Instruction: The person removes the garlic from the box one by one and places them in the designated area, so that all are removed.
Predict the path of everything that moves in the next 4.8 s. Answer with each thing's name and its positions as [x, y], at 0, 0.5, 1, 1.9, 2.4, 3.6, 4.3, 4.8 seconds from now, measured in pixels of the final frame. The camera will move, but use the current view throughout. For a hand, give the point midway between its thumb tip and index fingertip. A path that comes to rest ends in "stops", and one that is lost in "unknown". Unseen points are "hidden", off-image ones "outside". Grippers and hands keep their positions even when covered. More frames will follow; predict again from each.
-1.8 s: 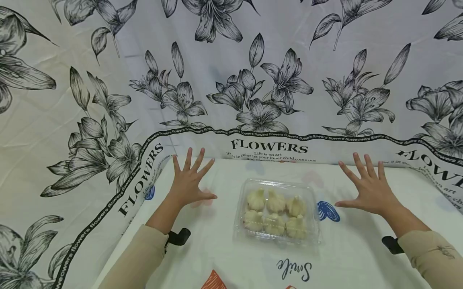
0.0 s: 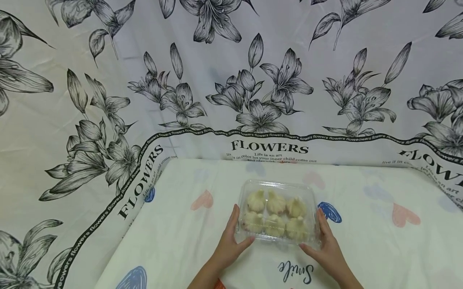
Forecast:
clear plastic clamshell box: [276, 213] [276, 213] [276, 213] [275, 212] [276, 209] [274, 202] stops
left hand: [241, 222] [239, 221] [235, 221] [234, 221] [234, 214] [238, 170] [234, 192] [238, 209]
right hand: [304, 227] [303, 226] [311, 228] [313, 228] [313, 220] [302, 173] [302, 178] [301, 178]

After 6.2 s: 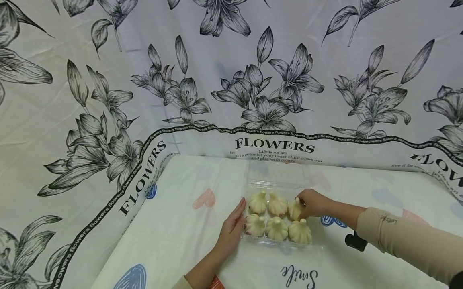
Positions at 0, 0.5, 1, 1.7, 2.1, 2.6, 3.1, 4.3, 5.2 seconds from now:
garlic bulb: [297, 210] [295, 209] [297, 204] [317, 190] [334, 185] [341, 185] [338, 191] stops
right hand: [293, 217] [293, 216] [293, 208] [312, 193] [330, 184] [337, 185] [335, 190] [345, 181] [309, 215]

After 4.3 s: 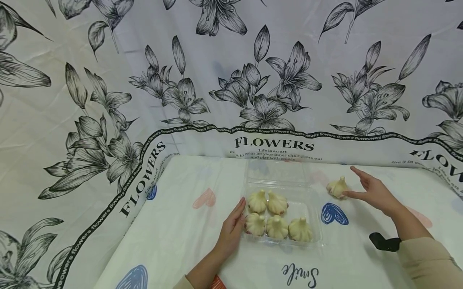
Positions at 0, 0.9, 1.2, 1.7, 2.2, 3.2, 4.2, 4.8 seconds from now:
garlic bulb: [300, 230] [300, 230] [300, 230] [299, 229] [297, 230] [299, 223] [324, 218] [337, 216]
right hand: [344, 179] [309, 213] [302, 220] [295, 229] [293, 233] [293, 225] [321, 217] [334, 215]

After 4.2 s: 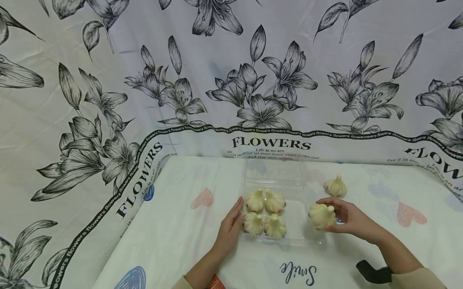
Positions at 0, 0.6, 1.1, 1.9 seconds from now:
garlic bulb: [321, 216] [334, 214] [343, 212] [358, 208]
right hand: [318, 215] [331, 212] [339, 212] [354, 207]

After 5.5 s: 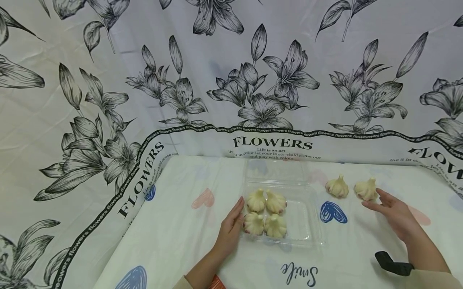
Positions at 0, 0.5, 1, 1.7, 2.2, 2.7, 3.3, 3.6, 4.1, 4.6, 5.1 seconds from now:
garlic bulb: [276, 202] [276, 202] [276, 202] [276, 202] [276, 202] [273, 202] [273, 202] [273, 202] [273, 201] [277, 200] [283, 192]

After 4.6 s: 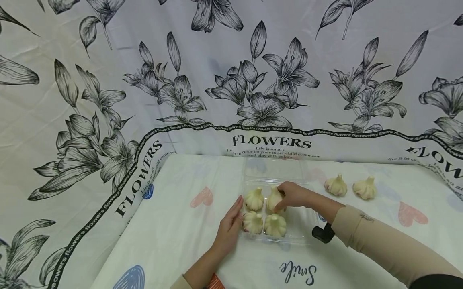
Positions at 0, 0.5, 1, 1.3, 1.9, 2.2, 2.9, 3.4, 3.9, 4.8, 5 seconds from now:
garlic bulb: [276, 199] [282, 191] [290, 195] [296, 197] [313, 202] [323, 204] [346, 213] [366, 210] [383, 206] [398, 194] [398, 193]
right hand: [271, 207] [277, 200] [285, 202] [289, 202] [308, 207] [318, 206] [341, 214] [366, 211] [387, 204] [400, 193] [400, 191]

